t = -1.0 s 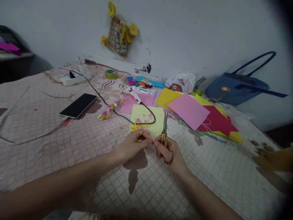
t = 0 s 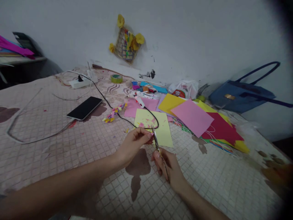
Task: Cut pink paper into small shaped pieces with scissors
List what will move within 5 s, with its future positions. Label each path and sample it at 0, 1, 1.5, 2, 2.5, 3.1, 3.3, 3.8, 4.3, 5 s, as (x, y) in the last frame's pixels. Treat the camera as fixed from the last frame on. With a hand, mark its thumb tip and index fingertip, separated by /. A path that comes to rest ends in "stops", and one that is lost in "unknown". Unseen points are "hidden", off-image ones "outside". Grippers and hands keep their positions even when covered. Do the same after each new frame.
right hand: (155, 152)/(154, 162) (154, 153)/(153, 162) (154, 154)/(154, 163) (156, 153)/(157, 165) (159, 153)/(158, 166) (158, 155)/(160, 168) (158, 155)/(160, 167) (158, 155)/(160, 167) (158, 155)/(161, 168) (158, 155)/(158, 168)

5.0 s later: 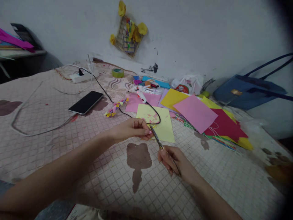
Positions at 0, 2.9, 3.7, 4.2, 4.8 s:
gold-handled scissors: (161, 147) (168, 132) (165, 129) (171, 127) (168, 129)
small pink paper piece: hidden hidden hidden (155, 126) (157, 136)
left hand: (151, 134)/(150, 134) (147, 122)/(152, 123) (144, 126)/(145, 127) (155, 128)/(156, 129) (157, 135)/(155, 136)
right hand: (160, 150)/(160, 162) (168, 133)/(161, 144) (163, 130)/(158, 139) (162, 132)/(160, 134) (159, 135)/(158, 139)

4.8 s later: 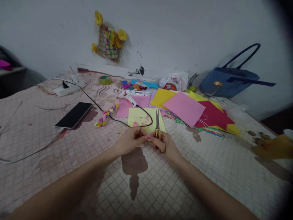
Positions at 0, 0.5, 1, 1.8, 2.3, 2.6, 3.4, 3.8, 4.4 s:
left hand: (149, 138)/(147, 139) (149, 138)/(147, 141) (149, 138)/(146, 142) (148, 139)/(145, 144) (148, 140)/(146, 146) (149, 141)/(146, 146) (151, 142)/(148, 147) (150, 144)/(147, 147) (148, 139)/(145, 145)

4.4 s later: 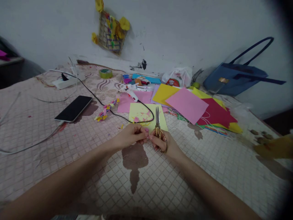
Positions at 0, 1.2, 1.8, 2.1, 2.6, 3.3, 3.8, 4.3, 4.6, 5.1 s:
gold-handled scissors: (157, 128) (161, 126) (160, 127) (160, 127) (160, 128) (152, 137) stops
small pink paper piece: (149, 136) (150, 135) (149, 134) (149, 132) (149, 136) (143, 122) stops
left hand: (150, 135)/(146, 141) (151, 133)/(147, 138) (150, 134)/(146, 138) (149, 130)/(147, 133) (150, 136)/(147, 139) (143, 122)/(143, 126) stops
right hand: (149, 136)/(152, 141) (152, 133)/(153, 139) (152, 134)/(152, 140) (152, 133)/(152, 138) (151, 135)/(152, 140) (149, 138)/(148, 149) stops

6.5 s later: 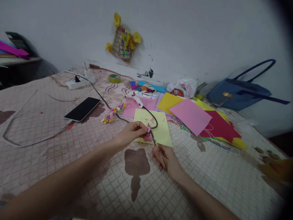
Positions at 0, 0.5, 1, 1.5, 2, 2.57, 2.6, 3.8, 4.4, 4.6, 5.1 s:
gold-handled scissors: (155, 144) (163, 137) (160, 139) (165, 138) (161, 140) (156, 145) stops
small pink paper piece: (149, 129) (153, 143) (155, 145) (155, 143) (152, 138) (149, 130) (149, 130) (149, 129) stops
left hand: (150, 130)/(148, 132) (155, 143)/(152, 146) (156, 146)/(159, 143) (155, 145)/(153, 144) (153, 136)/(151, 139) (150, 129)/(148, 132) (150, 129)/(148, 132) (150, 129)/(147, 131) (151, 132)/(148, 132) (150, 131)/(148, 132) (150, 129)/(148, 131)
right hand: (153, 146)/(153, 158) (155, 144)/(155, 148) (157, 148)/(162, 152) (156, 144)/(157, 149) (159, 141)/(154, 151) (153, 148)/(153, 157) (153, 148)/(153, 157) (152, 149)/(157, 159) stops

